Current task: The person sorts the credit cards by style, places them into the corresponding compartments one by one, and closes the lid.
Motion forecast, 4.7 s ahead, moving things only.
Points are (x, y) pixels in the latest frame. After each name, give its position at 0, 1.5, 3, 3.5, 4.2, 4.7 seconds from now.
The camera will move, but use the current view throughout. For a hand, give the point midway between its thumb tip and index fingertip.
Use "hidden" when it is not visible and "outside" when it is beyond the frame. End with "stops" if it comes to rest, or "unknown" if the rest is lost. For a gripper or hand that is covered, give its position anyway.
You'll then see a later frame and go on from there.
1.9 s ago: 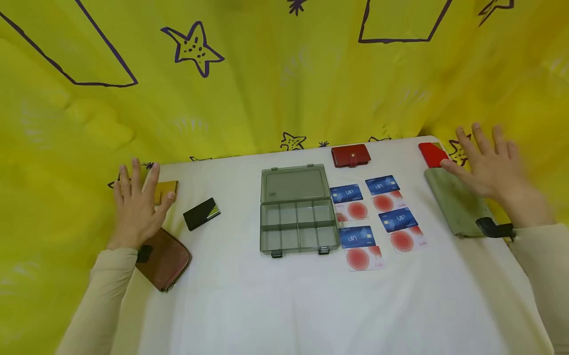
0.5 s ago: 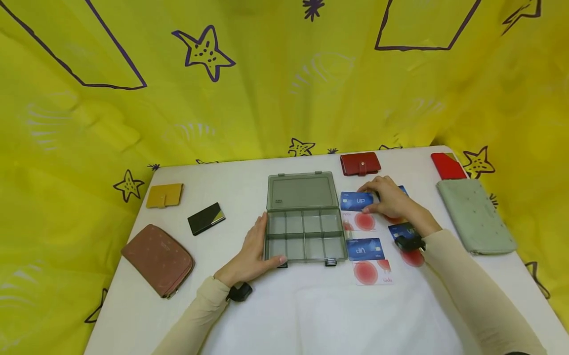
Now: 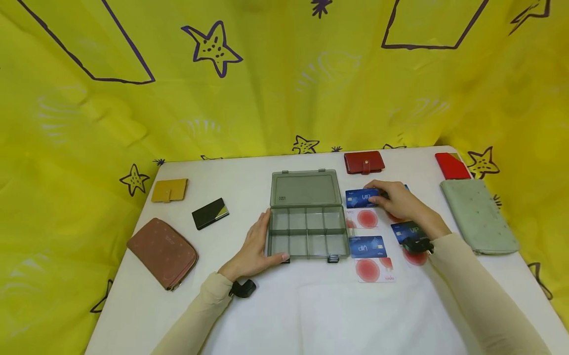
blue VIP card: (363, 198) (296, 242) stops
blue VIP card: (401, 192) (401, 192) (393, 193) (394, 194) (400, 191) (380, 184)
right hand: (371, 194) (307, 244) (406, 188) (402, 190) (406, 191) (393, 180)

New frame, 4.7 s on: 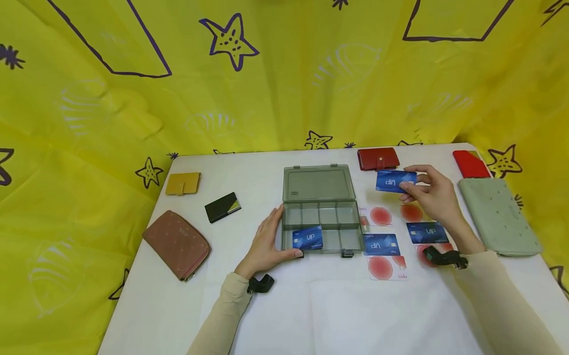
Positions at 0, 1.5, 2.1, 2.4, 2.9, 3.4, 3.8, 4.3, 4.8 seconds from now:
blue VIP card: (396, 181) (303, 239) (302, 241) (302, 241) (302, 241) (302, 241) (302, 241) (302, 241) hidden
blue VIP card: (381, 244) (381, 244) (381, 244) (383, 244) (384, 245) (388, 221) (355, 210) (314, 227) (304, 234)
right hand: (409, 178) (328, 239) (392, 238) (389, 239) (393, 243) (401, 218) (365, 207) (325, 220) (313, 230)

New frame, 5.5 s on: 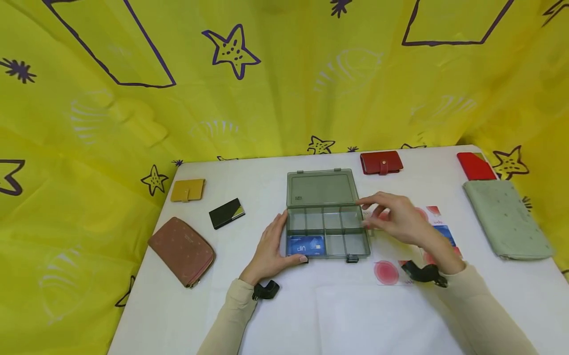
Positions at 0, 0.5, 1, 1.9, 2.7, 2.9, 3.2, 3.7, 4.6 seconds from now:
blue VIP card: (444, 235) (444, 235) (434, 239) (440, 237) (385, 216) (359, 224) (330, 232) (306, 242) (306, 246)
right hand: (365, 216) (441, 228) (441, 234) (446, 233) (396, 207) (366, 214) (338, 225) (317, 247) (389, 212)

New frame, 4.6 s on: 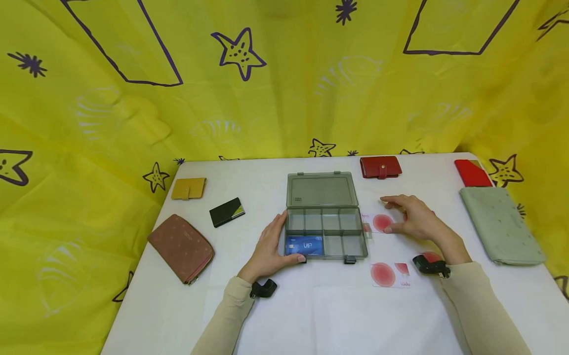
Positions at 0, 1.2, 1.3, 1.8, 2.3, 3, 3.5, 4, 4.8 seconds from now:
white card with red circle: (379, 224) (387, 218) (392, 214) (367, 216) (345, 246) stops
right hand: (387, 215) (394, 219) (399, 214) (378, 215) (354, 241) (408, 208) (424, 213) (428, 216) (428, 219)

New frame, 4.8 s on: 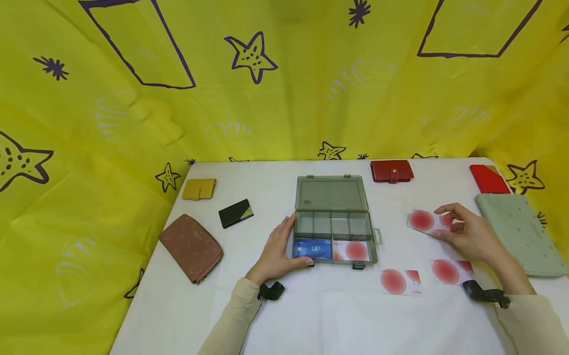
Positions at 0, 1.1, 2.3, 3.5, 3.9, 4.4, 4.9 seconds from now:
white card with red circle: (429, 223) (351, 249) (351, 250) hidden hidden hidden hidden
white card with red circle: (401, 282) (401, 282) (401, 271) (355, 248) (350, 251) stops
right hand: (441, 225) (367, 252) (407, 271) (369, 248) (401, 245) (464, 265) (467, 273)

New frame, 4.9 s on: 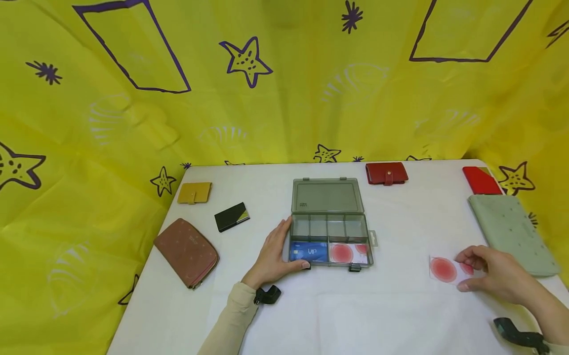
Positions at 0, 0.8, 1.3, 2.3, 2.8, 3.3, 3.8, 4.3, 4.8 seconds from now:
translucent green compartment box with lid: (329, 223) (329, 223) (329, 223) (329, 223) (329, 223) (329, 219) (331, 238) stops
white card with red circle: (451, 270) (411, 233) (361, 247) (348, 252) stops
right hand: (461, 274) (424, 231) (374, 251) (365, 241) (377, 217) (372, 218) (371, 221) (366, 224) (360, 245)

